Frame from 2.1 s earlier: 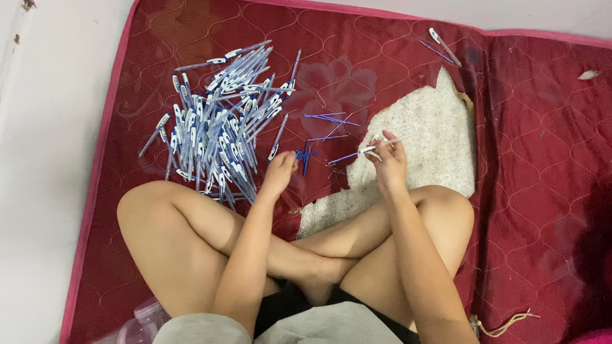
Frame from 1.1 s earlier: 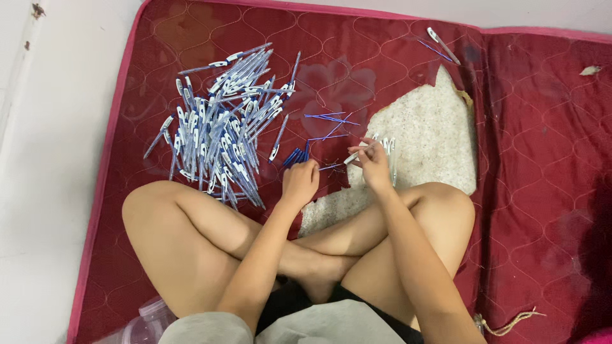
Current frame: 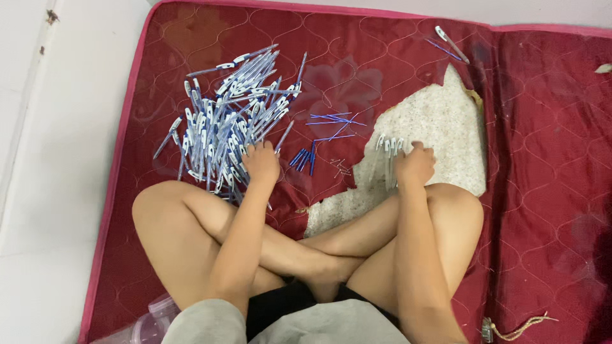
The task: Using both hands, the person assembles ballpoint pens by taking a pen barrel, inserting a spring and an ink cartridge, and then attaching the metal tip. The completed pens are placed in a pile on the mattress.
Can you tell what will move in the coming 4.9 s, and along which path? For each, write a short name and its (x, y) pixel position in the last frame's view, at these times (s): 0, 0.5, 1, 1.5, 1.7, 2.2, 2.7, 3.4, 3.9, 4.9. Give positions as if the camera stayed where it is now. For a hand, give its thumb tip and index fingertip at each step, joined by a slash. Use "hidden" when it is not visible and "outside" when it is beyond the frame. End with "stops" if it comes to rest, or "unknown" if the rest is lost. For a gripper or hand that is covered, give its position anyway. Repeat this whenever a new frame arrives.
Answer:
clear pen with white clip: (284, 138) (355, 159) (352, 157) (389, 152) (380, 154) (387, 163) hidden hidden hidden hidden
blue ink cartridge: hidden hidden hidden (330, 157) (327, 155) (327, 128) hidden hidden hidden hidden
left hand: (281, 153)/(270, 150) (334, 174)/(332, 168) (326, 162)/(329, 180) (293, 160)/(297, 172) (289, 162)/(293, 173) (309, 136)/(309, 135) (310, 137)/(308, 138) (333, 157)/(325, 154) (318, 130)/(308, 126) (336, 157)/(328, 162)
right hand: (401, 151)/(414, 145) (355, 152)/(351, 162) (351, 152)/(347, 157) (399, 144)/(389, 147) (389, 144)/(383, 149) (390, 144)/(392, 145) (404, 162)/(409, 154) (392, 160)/(409, 150) (389, 157)/(401, 149) (347, 153)/(345, 151)

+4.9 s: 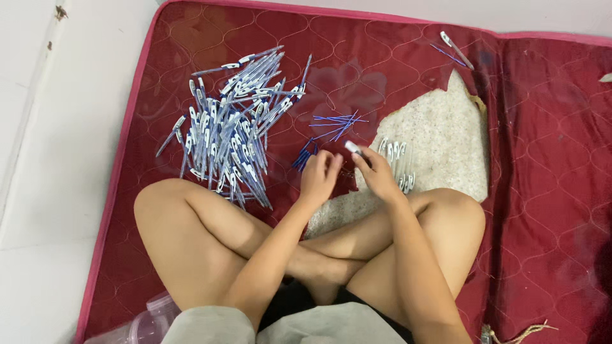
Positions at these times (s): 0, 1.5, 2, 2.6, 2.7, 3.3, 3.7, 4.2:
clear pen with white clip: (361, 155) (362, 163) (357, 164) (368, 164) (367, 166) (412, 157) hidden hidden
blue ink cartridge: hidden (338, 165) (331, 162) (322, 159) (323, 160) hidden hidden hidden
left hand: (341, 157)/(333, 161) (309, 157)/(294, 160) (337, 159)/(343, 159) (305, 152)/(308, 155) (306, 151)/(310, 155) (310, 129)/(296, 124) (262, 156)/(252, 161) (262, 159)/(264, 165)
right hand: (352, 153)/(350, 151) (354, 165)/(352, 161) (348, 166)/(346, 161) (361, 166)/(358, 163) (362, 167)/(358, 164) (412, 162)/(416, 150) (399, 158)/(415, 146) (349, 154)/(350, 152)

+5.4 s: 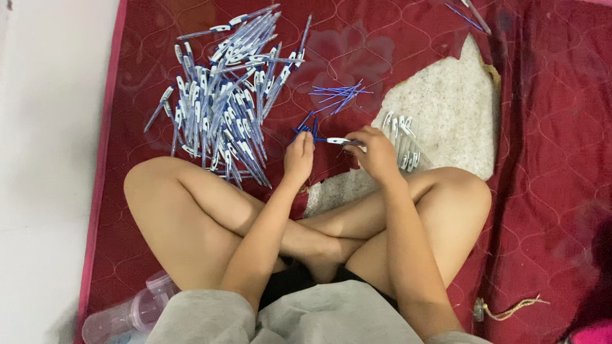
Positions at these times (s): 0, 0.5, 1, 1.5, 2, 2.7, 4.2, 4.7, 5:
clear pen with white clip: (348, 142) (376, 140) (381, 143) (381, 137) (425, 123) (442, 130) stops
clear pen with white clip: hidden hidden hidden hidden hidden (349, 129) (346, 151) (353, 142) (368, 137)
blue ink cartridge: hidden (342, 142) (351, 142) (329, 126) hidden hidden hidden hidden hidden
left hand: (309, 132)/(314, 143) (284, 137)/(283, 138) (343, 146)/(343, 141) (318, 129)/(315, 127) (290, 114)/(278, 100) (338, 159)/(333, 154) (327, 140)/(326, 147) (315, 142)/(317, 144) (306, 140)/(308, 141)
right hand: (344, 146)/(344, 137) (374, 145)/(373, 139) (380, 146)/(379, 139) (382, 139)/(376, 135) (409, 137)/(429, 120) (349, 127)/(339, 127) (342, 152)/(336, 150) (359, 143)/(354, 138) (374, 139)/(371, 132)

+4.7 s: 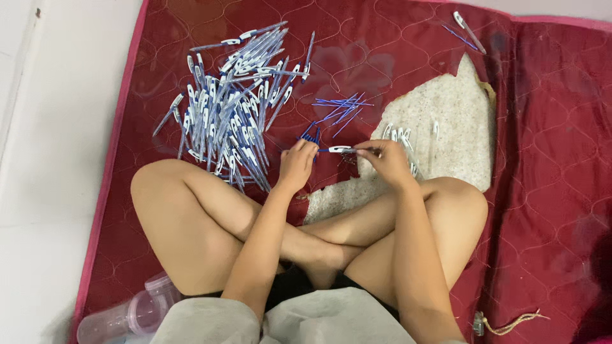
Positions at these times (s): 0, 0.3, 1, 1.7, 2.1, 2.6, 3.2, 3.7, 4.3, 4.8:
clear pen with white clip: (352, 150) (366, 146) (363, 149) (371, 150) (377, 151) (405, 143) hidden hidden hidden hidden
left hand: (316, 149)/(318, 152) (307, 147)/(309, 149) (326, 149)/(330, 156) (306, 140)/(307, 141) (309, 138)/(308, 141) (308, 118)/(298, 112) (275, 130)/(270, 133) (276, 131)/(271, 133) (274, 131)/(269, 132) (270, 128)/(265, 129)
right hand: (358, 151)/(354, 147) (372, 148)/(370, 142) (369, 151)/(366, 145) (377, 152)/(373, 147) (384, 154)/(378, 150) (413, 146)/(412, 141) (363, 216)/(355, 224) (372, 234)/(362, 224) (380, 228)/(357, 197) (345, 271)/(309, 229)

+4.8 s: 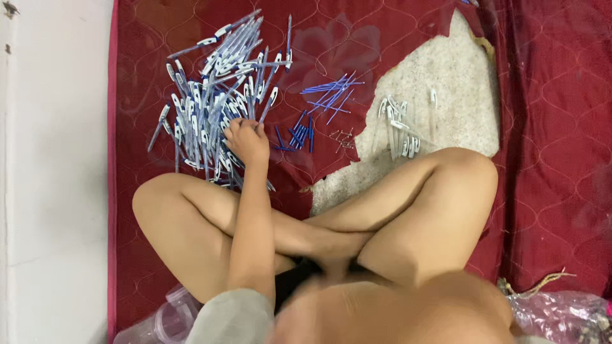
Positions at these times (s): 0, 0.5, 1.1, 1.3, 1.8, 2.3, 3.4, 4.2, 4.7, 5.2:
clear pen with white clip: (269, 106) (351, 127) (347, 146) (348, 148) (374, 133) (375, 132) hidden hidden hidden hidden
blue ink cartridge: hidden hidden hidden hidden (332, 132) (329, 118) hidden hidden hidden hidden
left hand: (262, 126)/(257, 128) (340, 150)/(337, 144) (325, 140)/(326, 143) (327, 141)/(324, 156) (285, 139)/(289, 144) (285, 128)/(290, 135) (263, 118)/(245, 112) (337, 152)/(334, 155) (306, 129)/(311, 143) (317, 134)/(313, 154)
right hand: (341, 281)/(303, 235) (349, 125)/(339, 120) (337, 145)/(339, 140) (340, 151)/(338, 145) (367, 138)/(366, 130) (366, 132)/(364, 133) (387, 128)/(403, 109) (340, 128)/(333, 134) (333, 147)/(330, 147) (333, 151)/(335, 152)

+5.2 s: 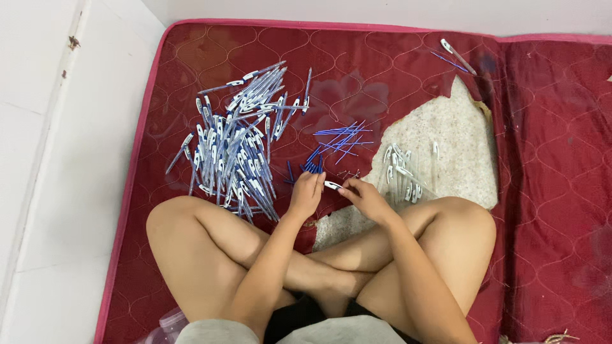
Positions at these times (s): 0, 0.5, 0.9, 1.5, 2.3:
clear pen with white clip: (344, 190) (363, 174) (376, 171) (361, 167) (367, 166)
blue ink cartridge: hidden (333, 171) (320, 166) (333, 177) (335, 151)
left hand: (326, 172)/(320, 190) (303, 163)/(301, 180) (286, 164)/(286, 176) (302, 167)/(301, 180) (328, 159)/(323, 154)
right hand: (339, 189)/(341, 191) (360, 173)/(359, 170) (372, 173)/(372, 169) (349, 173)/(351, 174) (363, 168)/(363, 167)

